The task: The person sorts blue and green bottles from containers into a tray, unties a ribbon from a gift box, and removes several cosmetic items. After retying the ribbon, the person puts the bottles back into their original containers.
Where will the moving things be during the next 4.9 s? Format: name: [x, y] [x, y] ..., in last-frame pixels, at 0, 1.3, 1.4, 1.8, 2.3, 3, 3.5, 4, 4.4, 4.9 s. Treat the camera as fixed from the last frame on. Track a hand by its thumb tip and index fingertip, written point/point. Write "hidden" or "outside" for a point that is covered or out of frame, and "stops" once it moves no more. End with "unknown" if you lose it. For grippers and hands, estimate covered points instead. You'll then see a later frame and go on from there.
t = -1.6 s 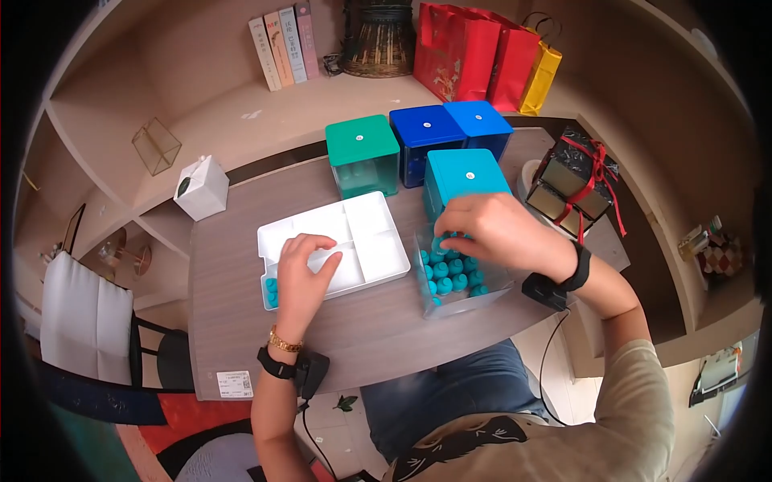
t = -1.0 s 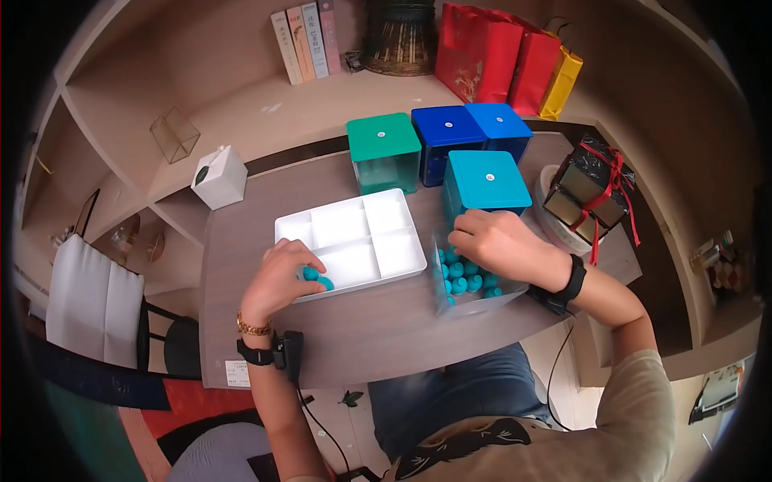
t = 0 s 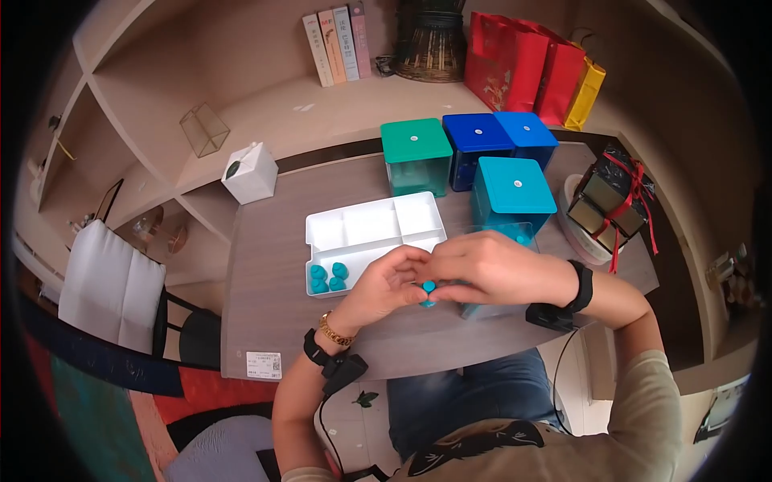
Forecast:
small teal bottle: [338, 277] [339, 271] [338, 271] [372, 258] [437, 299] [521, 245] hidden hidden hidden hidden
small teal bottle: hidden hidden hidden hidden [332, 284] [332, 284] [332, 284] [332, 284] [357, 265] [443, 287]
left hand: [425, 295]/[430, 255] [343, 280]/[339, 264] [343, 277]/[338, 264] [368, 259]/[365, 250] [432, 291]/[431, 256] [398, 247]/[397, 240] [361, 250]/[352, 248] [333, 279]/[329, 271] [354, 260]/[351, 254] [421, 272]/[423, 253]
right hand: [441, 300]/[429, 280] [483, 256]/[481, 241] [486, 255]/[484, 239] [488, 263]/[486, 247] [436, 314]/[422, 281] [527, 249]/[525, 240] [529, 261]/[527, 255] [528, 264]/[527, 255] [517, 266]/[516, 250] [436, 306]/[423, 259]

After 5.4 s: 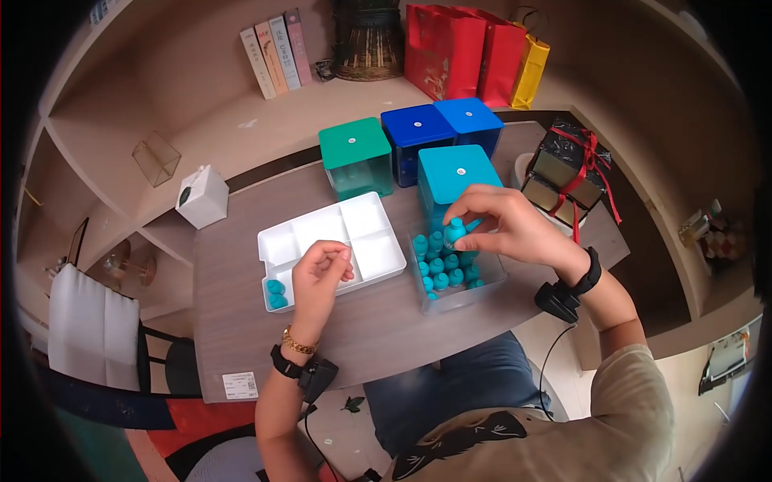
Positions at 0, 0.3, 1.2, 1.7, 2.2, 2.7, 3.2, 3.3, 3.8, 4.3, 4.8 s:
small teal bottle: [455, 233] [463, 234] [453, 256] hidden hidden hidden hidden hidden hidden hidden hidden
small teal bottle: [275, 287] [275, 287] [275, 287] [274, 288] [292, 259] [395, 287] [442, 246] [442, 250] [439, 261] [438, 261] hidden
left hand: [346, 253]/[348, 251] [340, 250]/[341, 248] [326, 247]/[323, 245] [274, 276]/[263, 276] [290, 259]/[281, 258] [382, 285]/[377, 275] [349, 258]/[345, 254] [346, 256]/[342, 251] [341, 254]/[335, 243] [340, 253]/[335, 248] [329, 250]/[323, 246]
right hand: [459, 247]/[446, 224] [467, 247]/[458, 226] [472, 259]/[459, 249] [472, 263]/[457, 248] [468, 252]/[460, 236] [404, 302]/[380, 269] [451, 261]/[440, 238] [452, 265]/[441, 243] [450, 267]/[447, 253] [447, 258]/[442, 249] [460, 256]/[451, 240]

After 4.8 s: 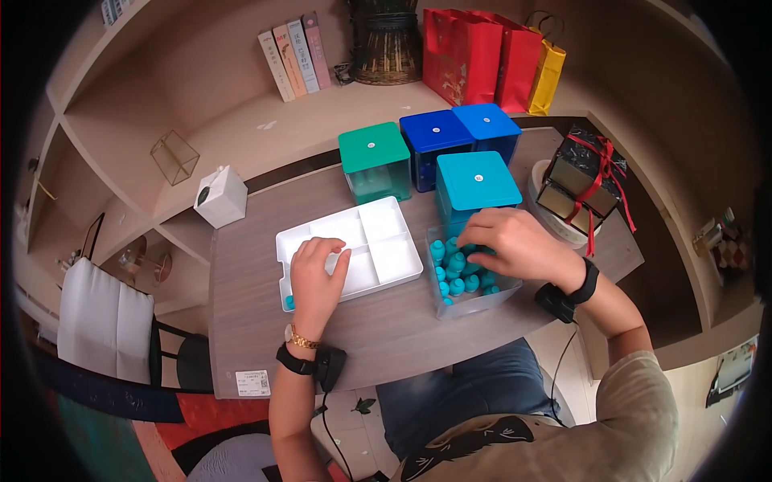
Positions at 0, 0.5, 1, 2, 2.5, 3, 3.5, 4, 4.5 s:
clear plastic drawer: [470, 274] [470, 274] [470, 274] [470, 274] [470, 274] [470, 268] [492, 267] [495, 260] [495, 259]
small teal bottle: [289, 302] [289, 302] [298, 301] [482, 239] [504, 237] stops
left hand: [347, 253]/[342, 249] [297, 286]/[293, 277] [290, 302]/[283, 293] [439, 269]/[440, 261] [451, 266]/[452, 246] [419, 263]/[411, 240] [446, 205]/[456, 190] stops
right hand: [476, 262]/[468, 247] [488, 267]/[480, 253] [505, 255]/[503, 234] [516, 277]/[515, 257] [514, 287]/[514, 257] [498, 305]/[505, 279] [518, 302]/[535, 287] [520, 288]/[538, 274] [521, 287]/[538, 273]

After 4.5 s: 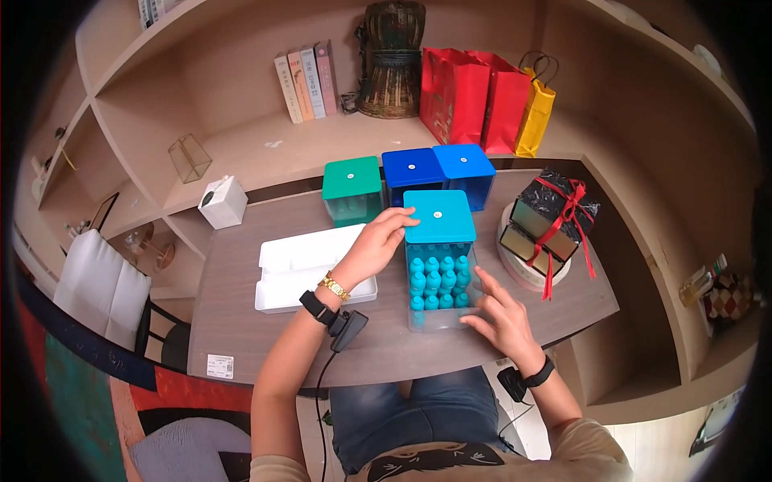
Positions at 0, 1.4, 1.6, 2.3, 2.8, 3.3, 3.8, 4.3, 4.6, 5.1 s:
white compartment tray: [314, 268] [314, 268] [314, 268] [313, 268] [287, 312] [242, 342] [256, 338] [317, 298] [362, 283] [373, 281]
teal storage box: [438, 227] [437, 230] [437, 230] [435, 229] [379, 267] [291, 252] [290, 208] [294, 201] stops
clear plastic drawer: [442, 290] [438, 265] [438, 258] [434, 255] [385, 297] [300, 277] [295, 227] [298, 220] stops
left hand: [403, 231]/[417, 223] [416, 283]/[418, 223] [416, 266]/[417, 224] [355, 301]/[347, 275] [280, 356]/[271, 350] [238, 386]/[233, 381] [256, 382]/[252, 378] [319, 342]/[315, 338] [354, 334]/[337, 314] [241, 225]/[258, 219]
right hand: [463, 320]/[482, 309] [457, 276]/[470, 221] [455, 266]/[461, 221] [457, 258]/[452, 218] [411, 291]/[395, 253] [316, 272]/[300, 238] [307, 223]/[297, 194] [323, 232]/[320, 206] [396, 259]/[396, 240] [485, 198]/[501, 196]

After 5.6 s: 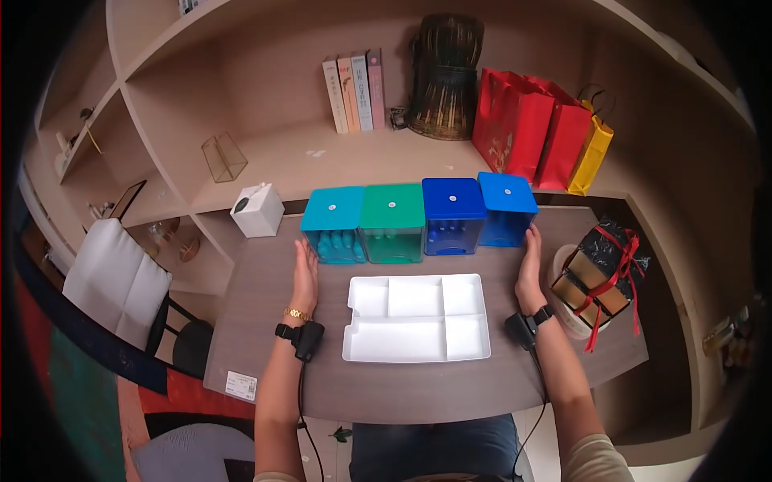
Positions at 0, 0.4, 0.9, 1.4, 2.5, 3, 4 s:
white compartment tray: [416, 318] [416, 318] [416, 318] [416, 318] [418, 317] [430, 297] [430, 294]
left hand: [295, 241]/[308, 236] [316, 246]/[307, 235] [331, 252]/[309, 232] [336, 254]/[310, 233] [365, 283]/[353, 282] [368, 283]/[364, 269] [368, 280]/[361, 287]
right hand: [529, 231]/[531, 223] [520, 234]/[540, 223] [451, 192]/[463, 175] [444, 227]/[457, 192] [473, 301]/[485, 272] [487, 290]/[491, 270] [485, 288]/[488, 263]

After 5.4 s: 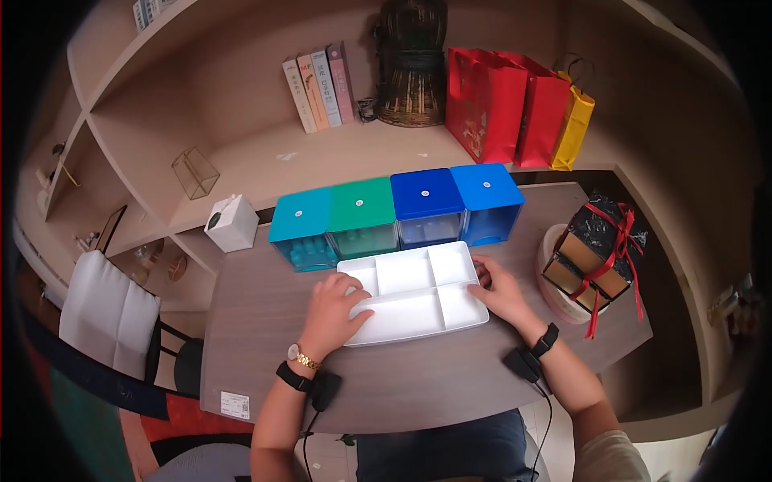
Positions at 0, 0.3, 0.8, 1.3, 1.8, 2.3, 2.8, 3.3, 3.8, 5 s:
white compartment tray: [411, 293] [406, 300] [343, 187] [331, 192] stops
black gift boxes tied with red ribbon: [592, 253] [592, 253] [592, 253] [592, 253] [592, 253] [592, 253] [578, 267] [448, 299] [388, 297] [388, 308]
round white basin: [566, 288] [566, 288] [566, 288] [566, 288] [566, 288] [566, 288] [547, 309] [437, 344] [400, 351] [400, 364]
left hand: [370, 309]/[366, 297] [360, 306]/[358, 307] [290, 201]/[289, 198] [290, 200]/[290, 194] [393, 218]/[393, 205] [538, 225]/[543, 229] [530, 276]/[529, 259] [386, 346]/[383, 317] [329, 343]/[329, 315] [372, 290]/[361, 283]
right hand: [469, 287]/[471, 260] [487, 255]/[472, 259] [485, 254]/[469, 264] [477, 259]/[467, 268] [468, 280]/[470, 269] [647, 286]/[632, 274] [613, 290]/[583, 280] [503, 313]/[466, 310] [451, 289]/[422, 288] [397, 255]/[408, 257]

